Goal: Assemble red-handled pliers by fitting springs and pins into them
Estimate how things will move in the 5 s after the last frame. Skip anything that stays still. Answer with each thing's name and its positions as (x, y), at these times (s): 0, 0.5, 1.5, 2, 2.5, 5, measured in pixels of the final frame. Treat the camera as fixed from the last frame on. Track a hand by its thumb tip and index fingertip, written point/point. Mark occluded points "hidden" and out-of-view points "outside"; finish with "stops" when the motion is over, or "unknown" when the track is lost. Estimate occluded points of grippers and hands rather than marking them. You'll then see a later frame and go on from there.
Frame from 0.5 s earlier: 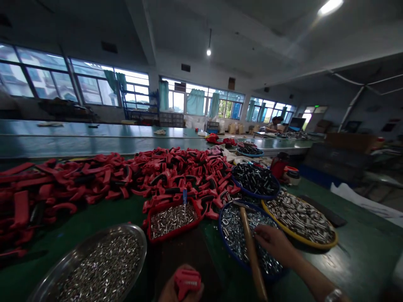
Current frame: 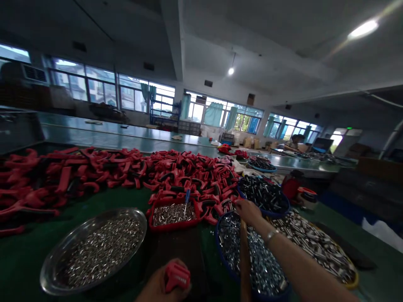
red and black pliers: (177, 277) (205, 255) (237, 229) (210, 235) hidden (226, 232)
metal pin with coil spring: hidden hidden hidden (235, 232) (223, 240) (262, 223)
right hand: (235, 208)/(236, 207) (232, 195)/(232, 194) (267, 232)/(260, 227) (235, 235)/(232, 230) (223, 240)/(222, 237) (263, 223)/(261, 216)

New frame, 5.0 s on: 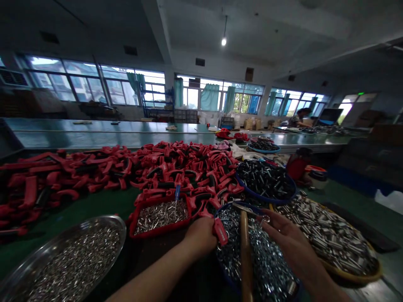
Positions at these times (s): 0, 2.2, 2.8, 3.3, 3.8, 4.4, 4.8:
red and black pliers: (220, 232) (186, 265) (186, 270) (185, 276) (201, 277) (198, 276) (193, 268)
metal pin with coil spring: (263, 219) (221, 251) (221, 255) (213, 255) (201, 264) (206, 255) (191, 252)
wooden-handled hammer: (246, 247) (246, 247) (246, 247) (246, 247) (246, 247) (246, 247) (246, 257)
left hand: (221, 241)/(224, 238) (208, 256)/(207, 255) (212, 263)/(208, 260) (208, 269)/(204, 266) (216, 275)/(217, 289) (205, 290)/(208, 289) (194, 259)/(201, 270)
right hand: (264, 221)/(261, 210) (223, 254)/(220, 241) (223, 256)/(218, 246) (215, 249)/(214, 237) (203, 266)/(194, 257) (224, 234)/(221, 233) (240, 245)/(234, 243)

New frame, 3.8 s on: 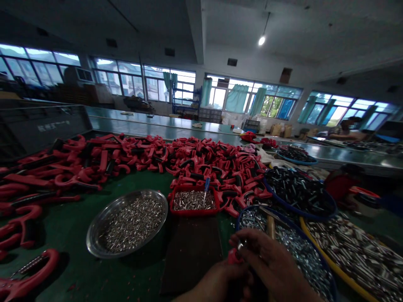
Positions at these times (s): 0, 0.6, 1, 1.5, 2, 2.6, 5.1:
red and black pliers: (235, 259) (235, 256) (227, 250) (226, 251) (227, 250) (226, 251) (194, 273)
metal pin with coil spring: (241, 247) (242, 242) (225, 237) (224, 236) (224, 236) (223, 237) (199, 240)
wooden-handled hammer: (271, 229) (271, 229) (278, 256) (278, 251) stops
left hand: (250, 262)/(249, 273) (242, 269)/(244, 269) (228, 243)/(234, 254) (229, 244)/(233, 248) (228, 241)/(233, 248) (228, 239)/(232, 248) (196, 296)/(206, 290)
right hand: (242, 248)/(234, 239) (256, 230)/(252, 229) (268, 246)/(261, 243) (264, 235)/(258, 234) (267, 234)/(261, 234) (258, 228)/(250, 223) unknown

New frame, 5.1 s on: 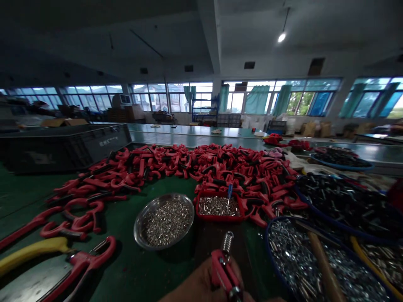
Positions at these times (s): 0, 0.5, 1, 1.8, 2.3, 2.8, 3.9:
red and black pliers: (224, 273) (207, 284) (210, 263) (210, 260) (211, 256) (214, 262) (215, 269)
metal pin with coil spring: (227, 242) (210, 250) (209, 237) (208, 241) (203, 234) (211, 242) (212, 241)
left hand: (229, 291)/(237, 293) (210, 301)/(222, 300) (212, 263)/(220, 264) (216, 251)/(220, 254) (216, 255)/(217, 249) (220, 255)/(224, 259) (234, 292)/(227, 268)

